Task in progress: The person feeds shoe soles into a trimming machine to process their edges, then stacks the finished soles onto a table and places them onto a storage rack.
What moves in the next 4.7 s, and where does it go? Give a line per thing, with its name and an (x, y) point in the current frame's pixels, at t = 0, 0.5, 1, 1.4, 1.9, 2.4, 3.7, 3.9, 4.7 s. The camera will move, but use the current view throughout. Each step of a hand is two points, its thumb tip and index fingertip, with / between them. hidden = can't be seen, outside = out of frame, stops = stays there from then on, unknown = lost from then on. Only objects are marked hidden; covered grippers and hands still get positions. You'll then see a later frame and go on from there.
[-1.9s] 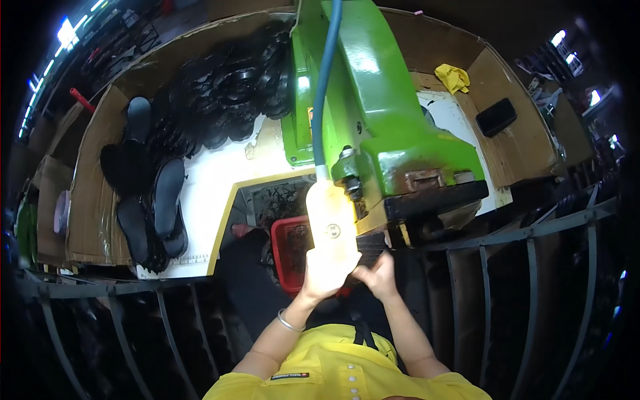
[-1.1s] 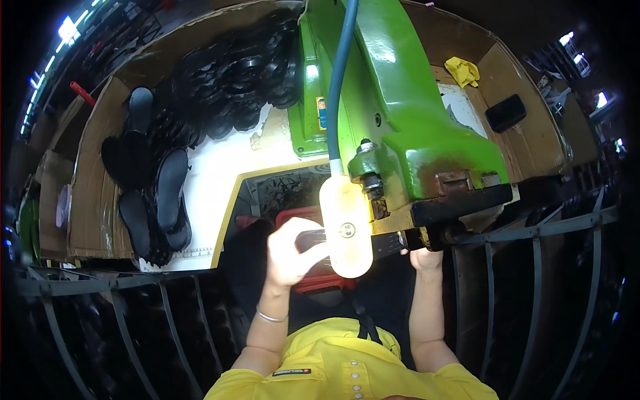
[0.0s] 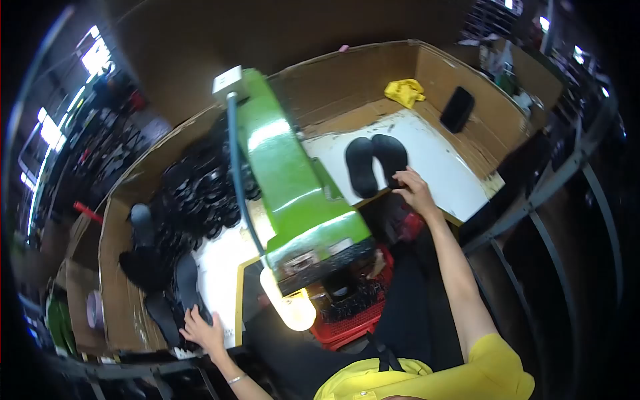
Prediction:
black shoe sole: (187, 284) (243, 317) (364, 311) (356, 307) (360, 314) (376, 305) (355, 292) (323, 301) (360, 303)
left hand: (212, 319)/(194, 305) (251, 325)/(232, 324) (364, 314)/(349, 299) (354, 303)/(335, 291) (352, 298)/(348, 292) (357, 306)/(350, 295) (332, 301)/(327, 289) (308, 307)/(298, 297) (354, 302)/(343, 293)
right hand: (396, 191)/(397, 178) (366, 289)/(367, 260) (371, 342)/(368, 323) (360, 343)/(357, 327) (356, 347)/(355, 331) (408, 315)/(408, 291) (404, 267)/(403, 240) (381, 274)/(385, 243) (365, 327)/(364, 310)

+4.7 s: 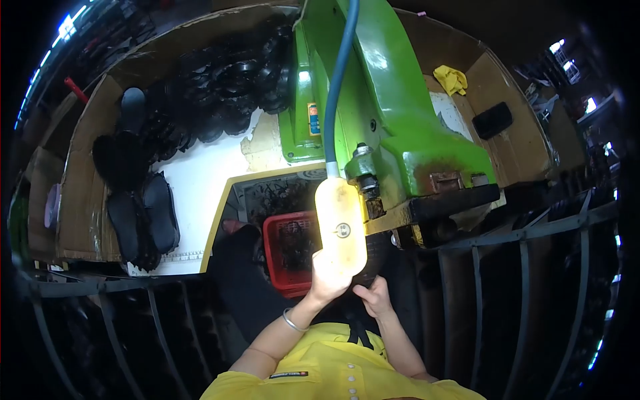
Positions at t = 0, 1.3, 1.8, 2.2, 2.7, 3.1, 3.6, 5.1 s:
black shoe sole: (368, 260) (441, 211) (432, 116) stops
black shoe sole: (160, 212) (160, 212) (199, 265) (348, 274) (363, 264) (374, 249) (368, 262) (369, 244)
left hand: (358, 257)/(351, 243) (192, 240)/(168, 229) (206, 271)/(191, 266) (337, 262)/(328, 249) (354, 252)/(351, 245) (353, 258)/(351, 243) (358, 250)/(356, 241) (352, 257)/(350, 244)
right hand: (352, 288)/(355, 269) (435, 227)/(451, 220) (355, 240)/(365, 211) (344, 298)/(343, 286) (359, 296)/(361, 280) (420, 249)/(428, 232) (368, 288)/(371, 270) (360, 249)/(371, 228)

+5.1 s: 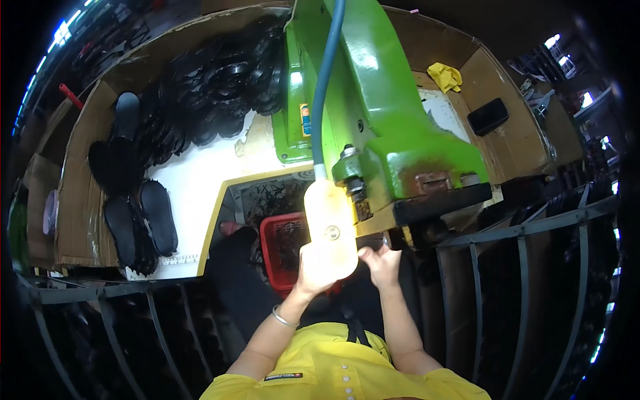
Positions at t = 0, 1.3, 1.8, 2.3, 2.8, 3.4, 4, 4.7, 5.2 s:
black shoe sole: (364, 244) (338, 256) (438, 151) (421, 115) stops
black shoe sole: (158, 217) (158, 217) (158, 217) (189, 236) (351, 263) (358, 261) (361, 262) (365, 268) (359, 272)
left hand: (347, 257)/(345, 244) (312, 270)/(306, 264) (180, 251)/(158, 243) (213, 274)/(208, 267) (342, 272)/(320, 251) (350, 254)/(345, 244) (351, 249)/(350, 238) (353, 256)/(352, 251) (349, 271)/(344, 269)
right hand: (355, 249)/(366, 228) (339, 253)/(353, 231) (438, 180)/(441, 169) (367, 234)/(373, 216) (351, 293)/(351, 276) (340, 293)/(337, 276) (338, 295)/(336, 280) (343, 294)/(347, 277) (346, 305)/(348, 289)

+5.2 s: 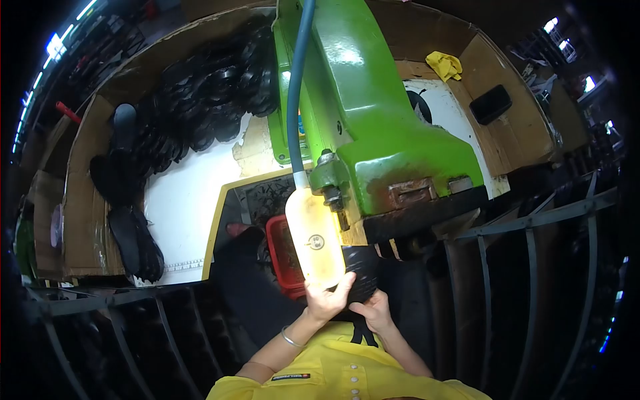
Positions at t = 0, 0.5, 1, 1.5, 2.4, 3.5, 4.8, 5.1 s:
black shoe sole: (360, 272) (358, 266) (363, 261) (376, 260) (332, 260) (360, 251) (423, 116) (431, 114)
left hand: (350, 272)/(344, 270) (346, 257)/(343, 251) (354, 255)/(348, 243) (353, 258)/(344, 244) (313, 277)/(307, 264) (328, 254)/(321, 236) (304, 265)/(307, 262) (291, 340)/(277, 345)
right hand: (350, 305)/(351, 289) (334, 298)/(333, 284) (343, 294)/(345, 277) (394, 277)/(402, 257) (343, 247)/(353, 229) (406, 222)/(410, 209) (426, 148)/(431, 139) (414, 131)/(425, 131)

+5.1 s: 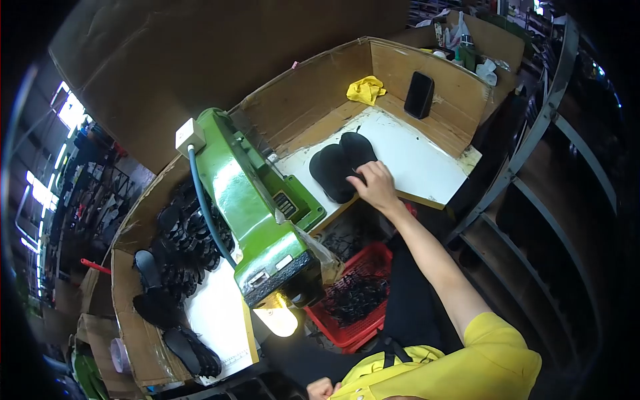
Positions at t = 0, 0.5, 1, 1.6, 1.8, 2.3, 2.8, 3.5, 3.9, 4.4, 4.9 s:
black shoe sole: (183, 351) (183, 351) (183, 351) (180, 352) (195, 363) (332, 314) (336, 298) (340, 295) (357, 303) (331, 298) (335, 299)
left hand: (339, 385)/(328, 392) (347, 369)/(340, 377) (348, 386)/(345, 396) (198, 368)/(194, 369) (209, 379)/(206, 382) (299, 332)/(295, 325) (310, 309)/(298, 305) (339, 308)/(333, 298) (345, 306)/(331, 296) (301, 314)/(292, 306) (337, 315)/(332, 307)
right hand: (350, 180)/(359, 173) (317, 198)/(331, 180) (338, 171)/(344, 158) (345, 191)/(347, 168) (348, 274)/(347, 246) (365, 304)/(362, 287) (368, 274)/(368, 257) (339, 306)/(340, 279) (387, 296)/(383, 281) (358, 278)/(357, 251) (330, 303)/(328, 276)

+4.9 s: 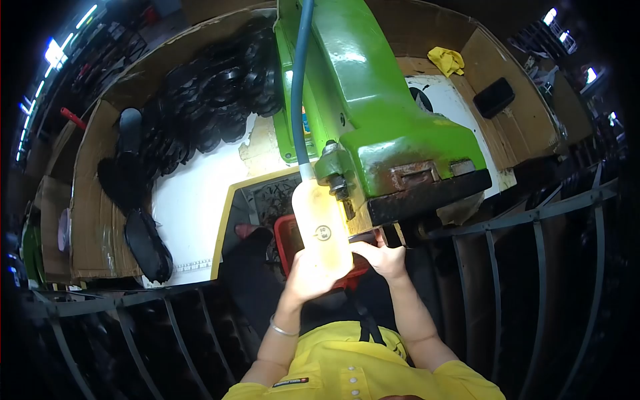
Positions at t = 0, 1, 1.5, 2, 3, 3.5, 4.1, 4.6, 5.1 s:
black shoe sole: (352, 243) (376, 246) (436, 116) hidden hidden hidden hidden hidden hidden
black shoe sole: (146, 245) (146, 245) (146, 245) (149, 247) (205, 203) (335, 265) (362, 255) (377, 240) (321, 248)
left hand: (346, 263)/(344, 250) (328, 271)/(321, 258) (172, 257)/(148, 249) (172, 269)/(164, 264) (199, 239)/(194, 234) (328, 262)/(285, 237) (353, 247)/(350, 237) (357, 251)/(350, 233) (288, 250)/(275, 230)
right hand: (348, 246)/(359, 213) (381, 252)/(398, 218) (446, 146)/(445, 136) (396, 220)/(397, 210) (340, 268)/(343, 238) (351, 290)/(349, 276) (353, 292)/(351, 274) (432, 236)/(435, 215) (369, 237)/(380, 204)

